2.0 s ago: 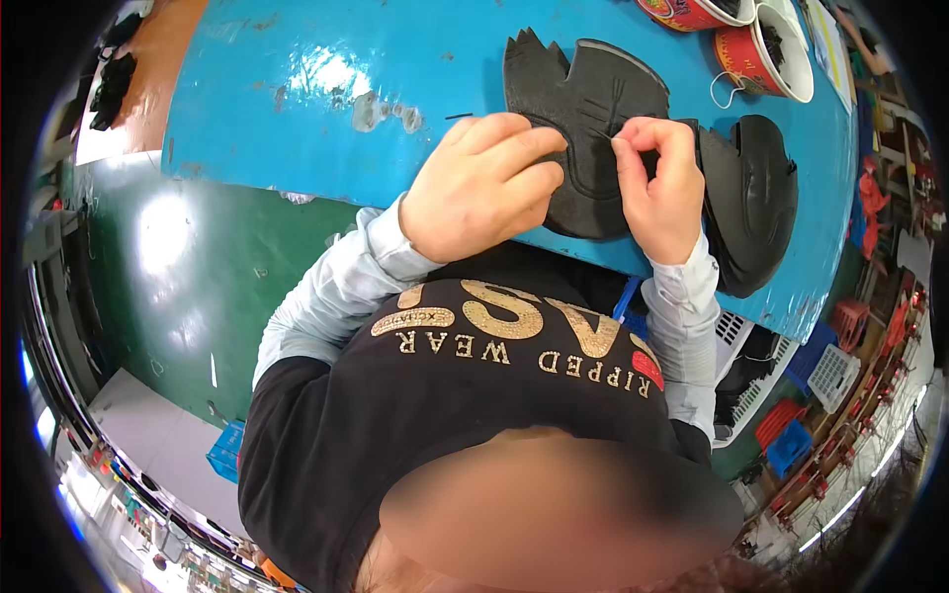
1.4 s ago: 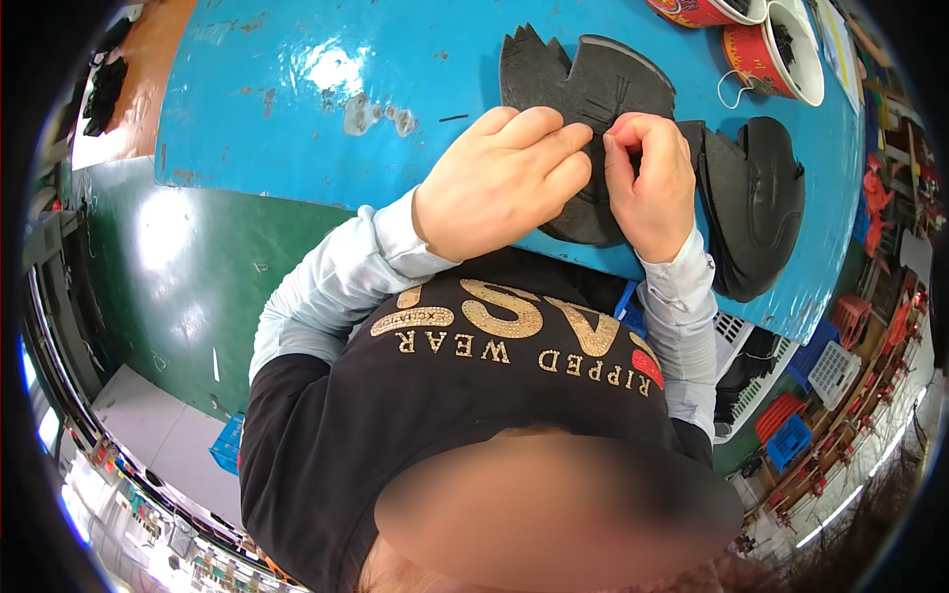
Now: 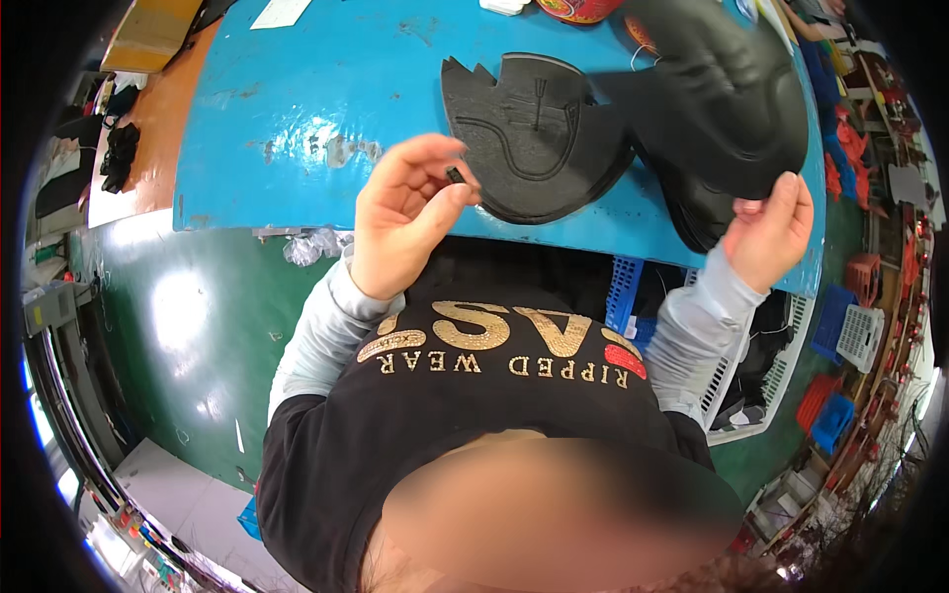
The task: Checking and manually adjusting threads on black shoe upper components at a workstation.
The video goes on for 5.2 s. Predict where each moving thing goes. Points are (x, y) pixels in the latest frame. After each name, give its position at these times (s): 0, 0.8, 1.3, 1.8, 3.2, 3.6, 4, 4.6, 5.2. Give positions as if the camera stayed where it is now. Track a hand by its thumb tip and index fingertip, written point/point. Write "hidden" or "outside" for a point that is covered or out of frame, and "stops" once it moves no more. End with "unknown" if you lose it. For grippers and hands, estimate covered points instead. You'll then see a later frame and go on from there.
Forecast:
black shoe upper: (715, 101) (700, 138) stops
small bundle of black strips: (455, 176) (526, 200) (513, 185) hidden (520, 171) (521, 186) (490, 174) (480, 152) (469, 129)
left hand: (456, 189)/(456, 150) (522, 220)/(526, 200) (509, 197)/(511, 177) (512, 202)/(518, 180) (522, 188)/(529, 166) (516, 204)/(522, 181) (495, 192)/(497, 170) (492, 174)/(516, 137) (493, 159)/(514, 129)
right hand: (759, 172)/(754, 166) (546, 209)/(552, 190) (583, 132)/(594, 122) (570, 138)/(579, 128) (545, 182)/(551, 156) (540, 198)/(546, 172) (544, 182)/(558, 163) (538, 141)/(532, 126) (556, 145)/(538, 133)

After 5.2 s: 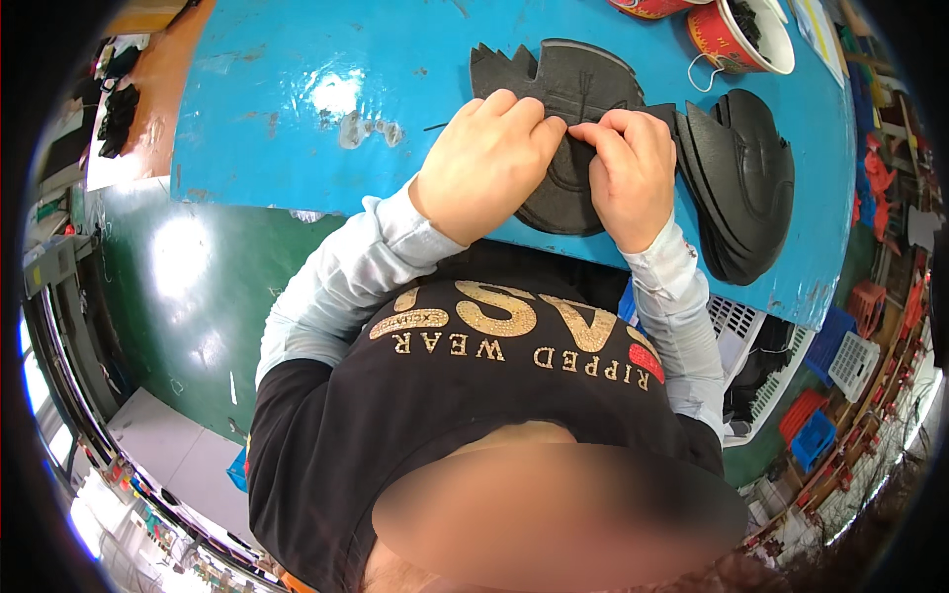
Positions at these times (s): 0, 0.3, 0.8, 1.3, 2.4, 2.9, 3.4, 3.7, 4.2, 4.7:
small bundle of black strips: (510, 125) (506, 112) (405, 105) stops
single thin black strip: (436, 126) (436, 126) (436, 126) (555, 185) hidden hidden hidden hidden hidden hidden
left hand: (528, 153)/(556, 124) (507, 121)/(522, 94) (396, 108)/(414, 64) (513, 189)/(530, 173) (550, 178)/(574, 150) (552, 175)/(580, 141) (576, 158)/(595, 126) (573, 153)/(591, 122) (568, 157)/(589, 126) (535, 102)/(544, 97)
right hand: (598, 147)/(582, 132) (605, 144)/(588, 119) (610, 137)/(597, 109) (576, 194)/(591, 178) (610, 125)/(623, 119) (611, 132)/(618, 127) (626, 136)/(621, 123) (626, 140)/(613, 124) (625, 144)/(612, 124) outside

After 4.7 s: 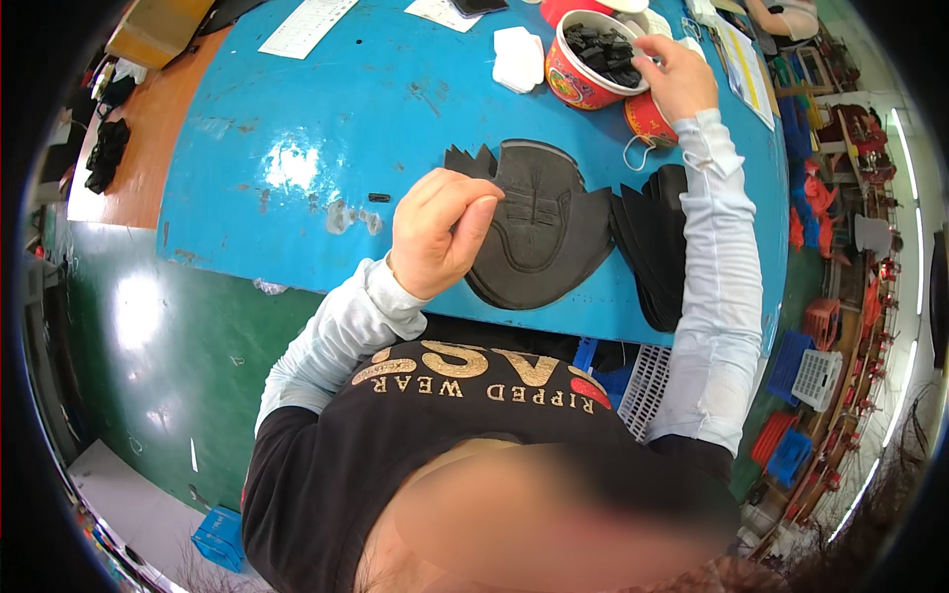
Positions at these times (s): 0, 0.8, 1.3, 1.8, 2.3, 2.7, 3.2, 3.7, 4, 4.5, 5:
bundle of black strips: hidden hidden hidden (635, 49) (605, 117) (547, 269) (509, 258) (503, 265) (501, 274) hidden hidden
left hand: (490, 199)/(498, 194) (506, 204)/(510, 202) (509, 198)/(511, 197) (511, 197)/(511, 194) (502, 181)/(507, 132) (536, 312)/(541, 251) (507, 278)/(518, 243) (502, 275)/(508, 245) (503, 281)/(509, 255) (482, 245)/(490, 226) (487, 235)/(508, 202)
right hand: (635, 63)/(632, 48) (624, 51)/(625, 47) (623, 46)/(623, 32) (643, 50)/(642, 45) (619, 120)/(600, 104) (566, 271)/(548, 246) (530, 273)/(538, 255) (522, 280)/(534, 256) (531, 283)/(554, 269) (528, 203)/(538, 195) (539, 199)/(538, 189)

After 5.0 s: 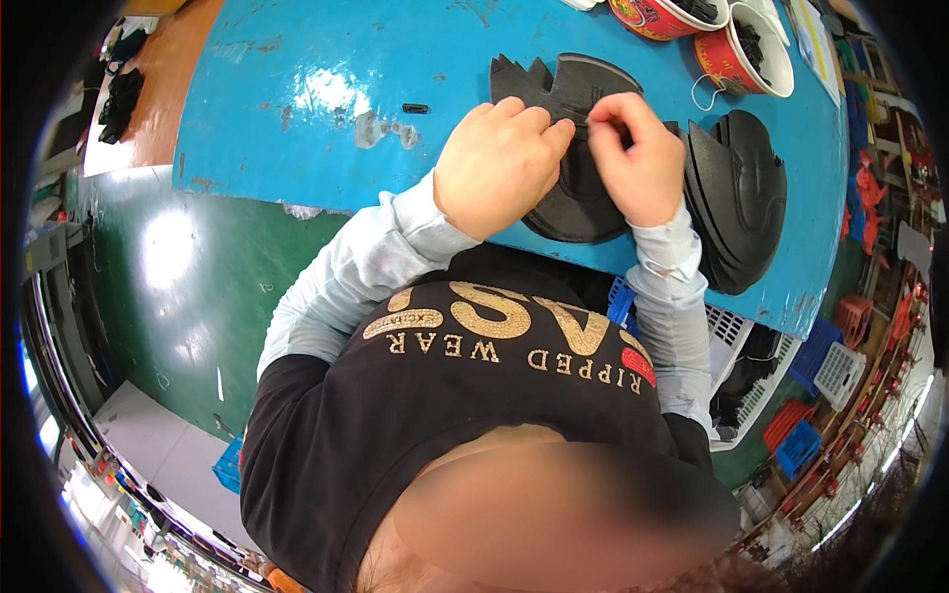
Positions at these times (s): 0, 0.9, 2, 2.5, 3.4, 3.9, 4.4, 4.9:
bundle of black strips: hidden hidden hidden (556, 158) hidden hidden (567, 191) (559, 182)
left hand: (543, 157)/(569, 125) (542, 151)/(562, 123) (576, 206)/(591, 183) (553, 164)/(568, 148) (565, 141)/(588, 124) (570, 134)/(593, 117) (579, 206)/(576, 180) (562, 199)/(563, 172)
right hand: (604, 126)/(604, 115) (607, 146)/(590, 130) (587, 202)/(597, 182) (623, 129)/(631, 123) (622, 131)/(619, 122) (634, 143)/(622, 125) (589, 203)/(603, 183) (581, 200)/(601, 180)

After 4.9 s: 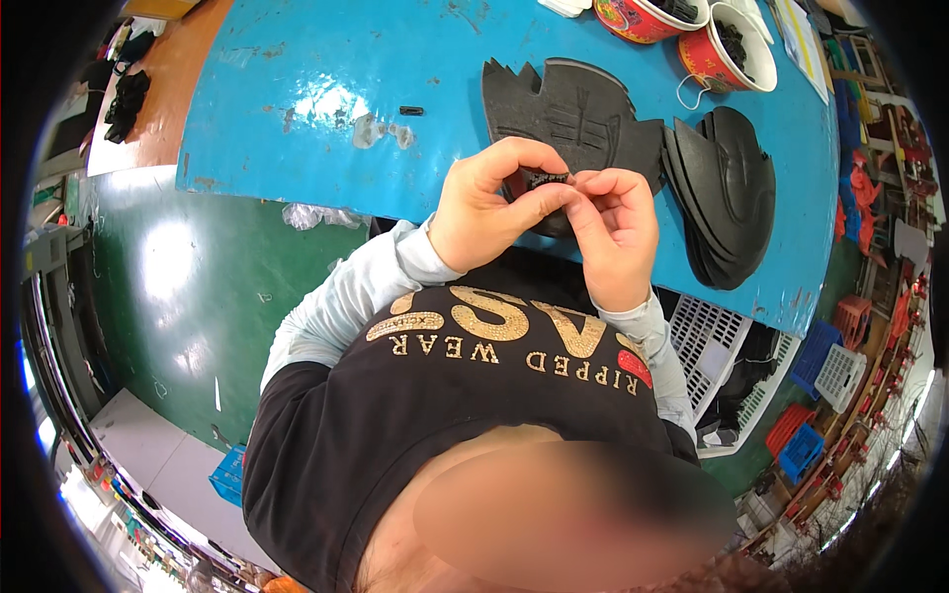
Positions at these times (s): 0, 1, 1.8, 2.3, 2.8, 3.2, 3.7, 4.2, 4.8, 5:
bundle of black strips: (549, 179) hidden hidden hidden (515, 189) hidden hidden hidden hidden hidden
left hand: (552, 196)/(551, 169) (502, 161)/(522, 139) (529, 138)/(556, 108) (519, 124)/(544, 95) (527, 196)/(539, 172) (554, 165)/(582, 142) (557, 175)/(582, 144) (553, 161)/(583, 135) stops
right hand: (570, 196)/(589, 176) (590, 134)/(604, 123) (597, 127)/(587, 112) (634, 137)/(634, 115) (630, 167)/(656, 161) (632, 162)/(648, 160) (618, 161)/(605, 139) (621, 169)/(609, 145) (616, 168)/(601, 142) (620, 163)/(615, 140)

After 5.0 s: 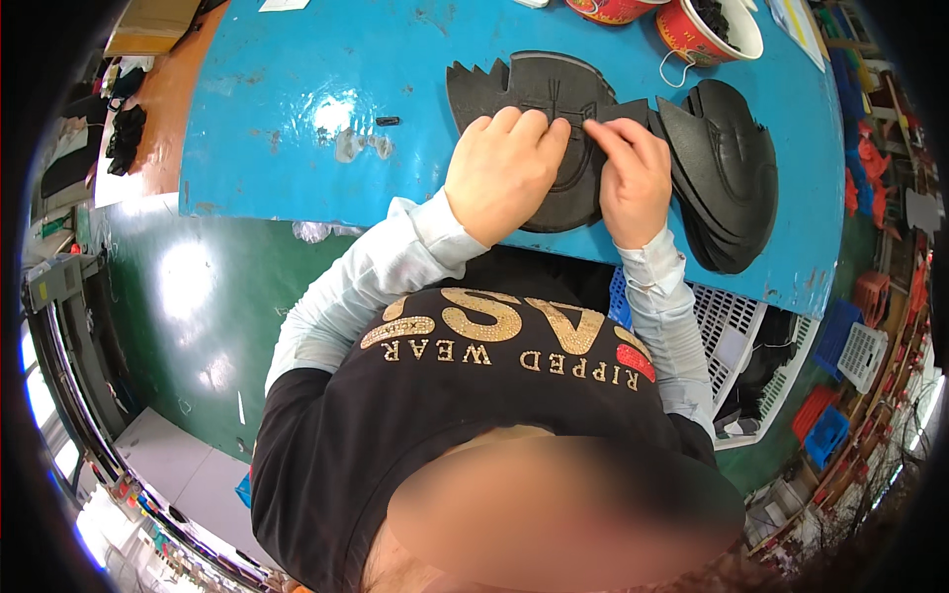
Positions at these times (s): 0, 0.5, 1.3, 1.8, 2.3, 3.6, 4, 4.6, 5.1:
black shoe upper: (560, 135) (553, 136) (732, 154) stops
bundle of black strips: hidden hidden (545, 173) (549, 201) hidden hidden (542, 162) (543, 183) (543, 201)
left hand: (540, 152)/(564, 122) (511, 185)/(520, 170) (533, 182)/(549, 149) (535, 202)/(553, 175) (488, 138)/(508, 122) (541, 157)/(558, 132) (542, 180)/(549, 145) (543, 184)/(555, 161) (542, 205)/(564, 185)
right hand: (607, 150)/(597, 126) (603, 161)/(629, 155) (588, 182)/(596, 166) (559, 202)/(566, 185) (602, 146)/(618, 139) (603, 152)/(597, 133) (555, 185)/(565, 172) (563, 185)/(581, 169) (564, 197)/(582, 191)

